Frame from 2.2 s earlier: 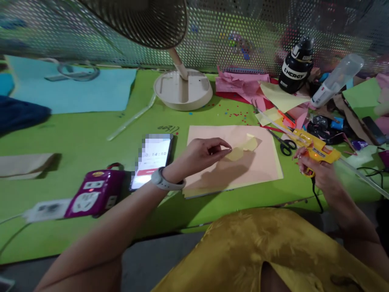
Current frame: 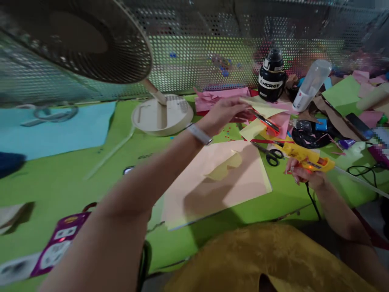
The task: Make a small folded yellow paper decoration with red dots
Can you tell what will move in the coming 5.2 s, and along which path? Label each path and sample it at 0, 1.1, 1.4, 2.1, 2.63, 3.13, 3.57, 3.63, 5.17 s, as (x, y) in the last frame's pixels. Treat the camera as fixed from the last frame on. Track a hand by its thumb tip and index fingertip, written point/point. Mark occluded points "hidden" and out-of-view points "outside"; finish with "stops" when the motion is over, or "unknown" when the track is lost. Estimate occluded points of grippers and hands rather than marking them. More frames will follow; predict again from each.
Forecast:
folded yellow paper cutout: (224, 166) (222, 168) (219, 171) (227, 178) (230, 175) stops
yellow hot glue gun: (307, 158) (245, 169) (249, 179) (242, 190) (247, 187) (245, 188) hidden hidden hidden
left hand: (252, 104)/(252, 108) (214, 178)/(214, 177) (210, 184)/(210, 182) (214, 189)/(213, 191) (214, 189)/(219, 185) stops
right hand: (291, 169)/(290, 170) (242, 183)/(247, 182) (245, 187)/(247, 184) (239, 199)/(246, 194) (245, 196)/(252, 195) (244, 197)/(252, 195) unknown

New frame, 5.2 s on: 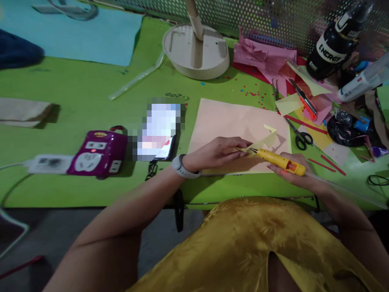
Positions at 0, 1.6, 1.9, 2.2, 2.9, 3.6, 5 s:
folded yellow paper cutout: (261, 142) (263, 142) (258, 141) (260, 139) (256, 136) stops
yellow hot glue gun: hidden hidden (330, 152) (327, 154) (337, 144) (353, 142) (353, 142)
left hand: (245, 155)/(251, 152) (245, 155)/(250, 151) (245, 150)/(248, 145) (242, 146)/(249, 135) (241, 139)/(245, 127) (240, 136)/(243, 126) (239, 134)/(238, 131)

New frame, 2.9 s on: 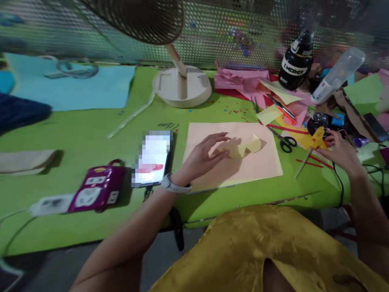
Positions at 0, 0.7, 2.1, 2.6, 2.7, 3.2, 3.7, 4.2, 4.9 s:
metal tweezers: (256, 107) (256, 107) (256, 107) (256, 105) (259, 109) (262, 105) (267, 112) (267, 106) (237, 144)
left hand: (227, 152)/(230, 140) (225, 149)/(228, 140) (225, 148)/(225, 145) (225, 150)/(226, 145) (225, 149)/(227, 144) (223, 147)/(226, 144) (226, 147)/(228, 145) (224, 147)/(226, 144) (219, 120)/(214, 129)
right hand: (315, 149)/(326, 132) (280, 157)/(278, 148) (284, 129)/(284, 131) (258, 111)/(259, 112) (258, 111)/(261, 113) (259, 110)/(263, 113) (269, 113)/(270, 115) (268, 117)/(270, 114) (255, 162)/(249, 154)

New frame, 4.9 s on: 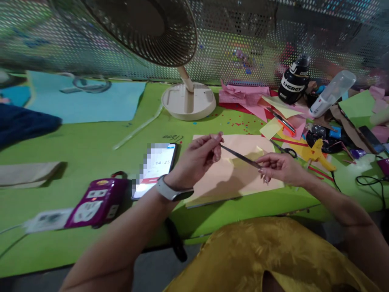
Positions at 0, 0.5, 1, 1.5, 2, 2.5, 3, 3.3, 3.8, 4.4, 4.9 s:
metal tweezers: (241, 157) (245, 158) (261, 157) (278, 125) (267, 123) (264, 117) (271, 114) (271, 113) (269, 114) (268, 115) (266, 117)
left hand: (224, 135)/(220, 143) (233, 143)/(223, 159) (246, 159)/(246, 170) (214, 143)/(216, 134) (226, 153)/(227, 151) (227, 156)/(229, 152) (227, 156)/(229, 154) (227, 156)/(229, 156) stops
right hand: (258, 175)/(252, 166) (262, 171)/(256, 161) (256, 152)/(251, 155) (269, 124)/(271, 124) (258, 123)/(260, 123) (256, 123)/(257, 123) (258, 114)/(261, 118) (259, 112)/(261, 115) (259, 113)/(260, 115) (259, 114)/(260, 117) (257, 117)/(258, 119)

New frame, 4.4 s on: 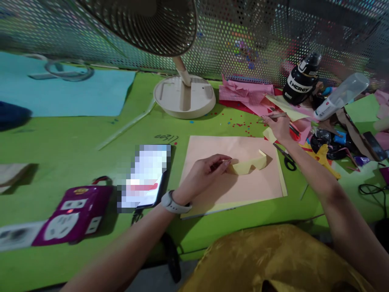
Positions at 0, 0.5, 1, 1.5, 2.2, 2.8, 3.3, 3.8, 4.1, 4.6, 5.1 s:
metal tweezers: (272, 117) (271, 119) (271, 119) (272, 117) (272, 149) (259, 156) (258, 156) (258, 155) (258, 156) (259, 156) (266, 151)
tiny red dot: hidden hidden hidden hidden (247, 160) (234, 168) (233, 167) hidden hidden hidden (240, 166)
left hand: (229, 162)/(230, 161) (229, 162)/(231, 161) (229, 163)/(232, 161) (230, 163)/(232, 161) (239, 174)/(238, 164) (237, 172)/(237, 171) (237, 171)/(236, 172) (238, 170)/(237, 172) (238, 169)/(236, 173) (238, 170)/(236, 174) (241, 172)/(239, 169)
right hand: (262, 115)/(263, 117) (260, 118)/(261, 120) (261, 117)/(261, 121) (262, 116)/(263, 119) (263, 143)/(262, 148) (250, 153)/(253, 153) (249, 153)/(252, 153) (249, 153)/(252, 154) (250, 154)/(252, 154) (250, 154)/(252, 155) (257, 148)/(257, 148)

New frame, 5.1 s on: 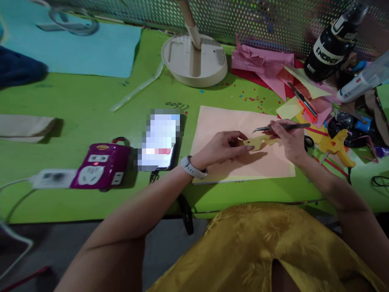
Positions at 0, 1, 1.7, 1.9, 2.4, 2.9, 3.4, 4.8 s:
folded yellow paper cutout: (258, 143) (257, 146) (254, 138) (253, 135) (250, 135) (249, 134) (252, 129) (246, 129)
yellow hot glue gun: (337, 146) (337, 146) (337, 146) (337, 146) (337, 146) (337, 146) (334, 146) (277, 141)
metal tweezers: (281, 127) (272, 144) (282, 134) (290, 130) (285, 134) stops
tiny red dot: (250, 142) hidden (248, 131) (244, 128) (240, 126) (239, 124) (245, 122) (244, 124)
left hand: (251, 148)/(249, 145) (251, 144)/(248, 146) (249, 141)/(244, 144) (246, 138)/(240, 142) (245, 135)/(237, 138) (244, 135)/(231, 136) (243, 132)/(243, 135) (246, 136)/(245, 138)
right hand: (271, 123)/(271, 125) (265, 142)/(250, 136) (270, 136)/(259, 128) (280, 134)/(269, 127) (283, 137)/(273, 134) (296, 141)/(282, 135) (335, 156)/(343, 151) (267, 153)/(271, 149)

